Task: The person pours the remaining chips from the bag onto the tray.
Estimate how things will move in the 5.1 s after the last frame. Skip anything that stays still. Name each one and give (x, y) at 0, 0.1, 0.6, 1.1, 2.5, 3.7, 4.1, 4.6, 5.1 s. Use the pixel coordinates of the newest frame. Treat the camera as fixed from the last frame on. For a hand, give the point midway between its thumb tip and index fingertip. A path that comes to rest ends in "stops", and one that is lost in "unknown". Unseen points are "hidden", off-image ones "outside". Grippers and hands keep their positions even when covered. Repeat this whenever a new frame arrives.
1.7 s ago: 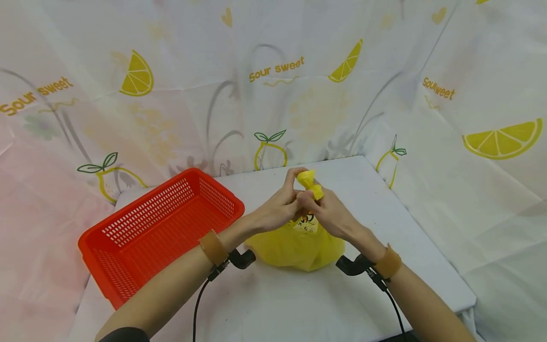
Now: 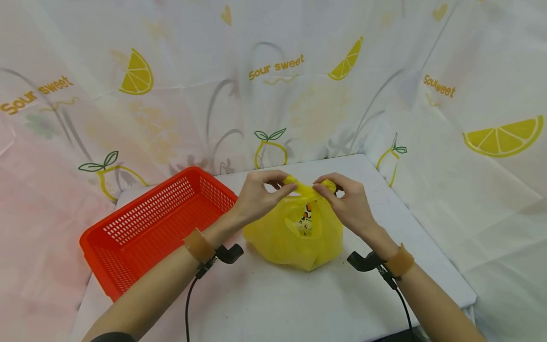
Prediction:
left hand: (291, 187) (290, 187) (296, 190) (298, 198) (292, 192) (290, 195) (290, 195) (285, 199) (286, 200)
right hand: (311, 188) (313, 188) (313, 183) (310, 181) (297, 200) (303, 197) (305, 203) (312, 200) (311, 200)

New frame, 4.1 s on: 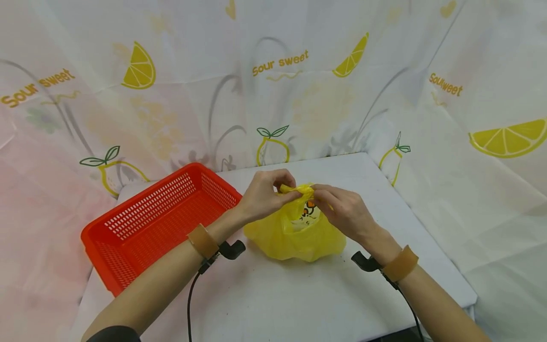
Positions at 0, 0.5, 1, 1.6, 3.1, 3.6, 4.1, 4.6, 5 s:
left hand: (293, 193) (288, 197) (289, 198) (290, 199) (287, 200) (284, 197) (281, 195) (285, 191) (281, 189)

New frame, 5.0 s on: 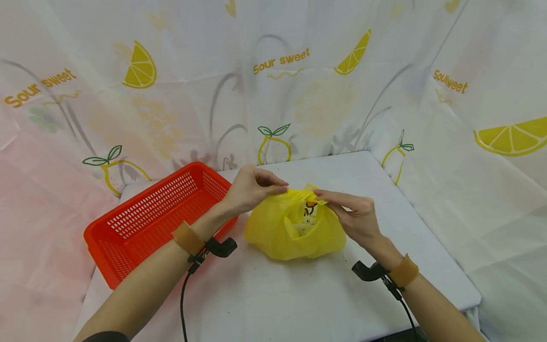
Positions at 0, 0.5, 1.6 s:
yellow plastic bag: (297, 224) (296, 221) (294, 212)
left hand: (281, 188) (269, 189) unknown
right hand: (318, 202) (333, 198) (358, 204)

